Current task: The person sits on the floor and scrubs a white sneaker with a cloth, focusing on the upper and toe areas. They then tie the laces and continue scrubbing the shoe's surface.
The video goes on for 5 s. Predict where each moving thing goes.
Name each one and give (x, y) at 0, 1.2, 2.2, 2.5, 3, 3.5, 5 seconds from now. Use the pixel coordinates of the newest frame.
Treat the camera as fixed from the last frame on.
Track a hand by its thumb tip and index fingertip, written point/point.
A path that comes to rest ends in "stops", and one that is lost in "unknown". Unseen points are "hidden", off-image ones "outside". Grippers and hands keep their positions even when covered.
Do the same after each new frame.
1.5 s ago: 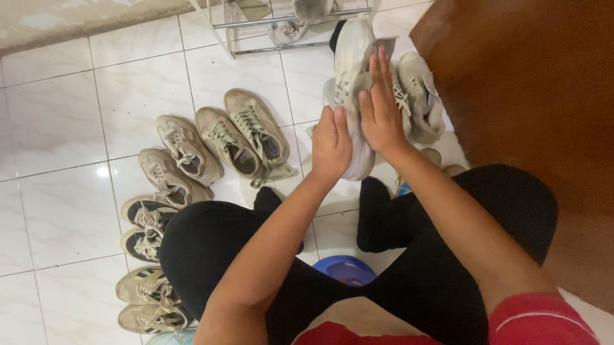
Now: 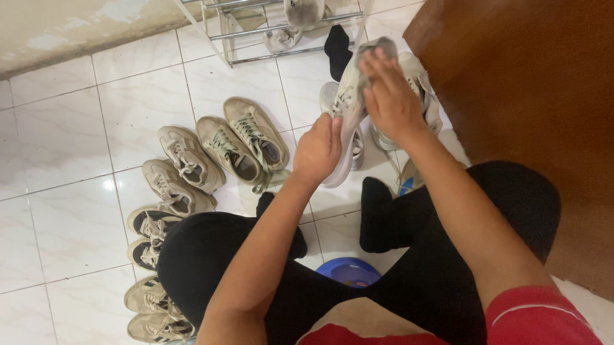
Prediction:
white sneaker: (349, 111) (346, 109) (349, 108) (330, 97) (341, 101) (325, 89) (333, 91)
grey cloth: (372, 63) (368, 96) (367, 90) (343, 113) (358, 78) hidden (340, 113)
left hand: (338, 120)/(331, 127) (342, 125)/(335, 131) (335, 109)/(337, 120) (325, 105)/(328, 112) (331, 109)/(336, 116) (316, 100)/(320, 113) (328, 99)/(331, 119)
right hand: (366, 88)/(362, 59) (364, 102)/(380, 78) (366, 84)/(377, 75) (343, 125)/(346, 99) (348, 92)/(353, 63) (334, 138)/(335, 100) (343, 128)/(346, 95)

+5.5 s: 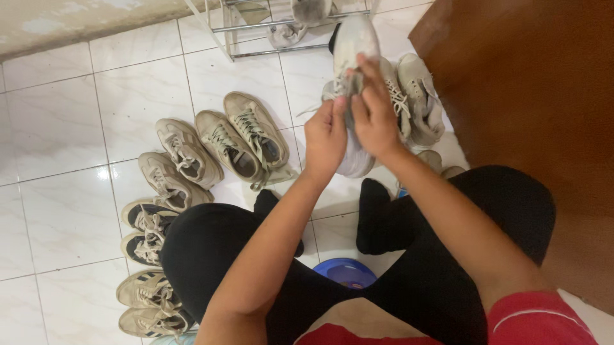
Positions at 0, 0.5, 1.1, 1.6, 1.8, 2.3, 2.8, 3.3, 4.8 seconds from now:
white sneaker: (353, 96) (346, 89) (357, 97) (343, 86) (351, 96) (346, 91) (342, 84) (345, 91) (342, 105)
grey cloth: (353, 86) (349, 116) (382, 79) (357, 103) (369, 82) (355, 99) (351, 112) (354, 94) (378, 83)
left hand: (342, 100)/(345, 115) (336, 99)/(337, 115) (359, 113)/(350, 122) (336, 101)/(333, 111) (349, 110)/(342, 118) (339, 101)/(338, 115) (336, 99)/(337, 116) (336, 100)/(338, 117) (341, 99)/(327, 99)
right hand: (356, 94)/(349, 78) (348, 128)/(351, 92) (390, 66)/(407, 34) (356, 119)/(364, 82) (366, 82)/(392, 44) (360, 113)/(364, 75) (350, 125)/(359, 87) (360, 106)/(360, 69) (380, 87)/(388, 70)

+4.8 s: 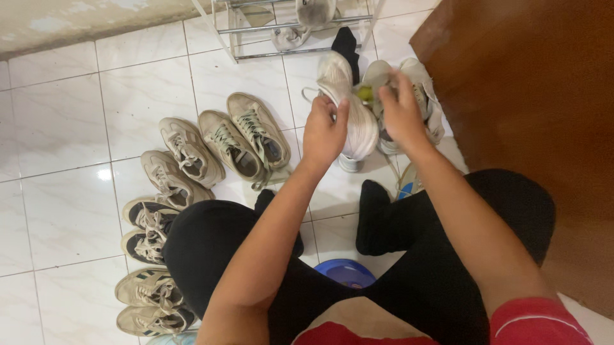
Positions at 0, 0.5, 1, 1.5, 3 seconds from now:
white sneaker: (347, 105) (368, 100) (359, 82) (346, 85) (349, 98)
grey cloth: (382, 86) (370, 83) (362, 74) (351, 102) (348, 110)
left hand: (347, 100)/(332, 100) (362, 104)/(362, 99) (355, 111)/(352, 96) (331, 96)/(341, 103) (334, 97)/(336, 120)
right hand: (384, 89)/(391, 74) (379, 92)/(385, 65) (372, 81)/(375, 53) (350, 128)/(351, 98) (349, 128)/(357, 91)

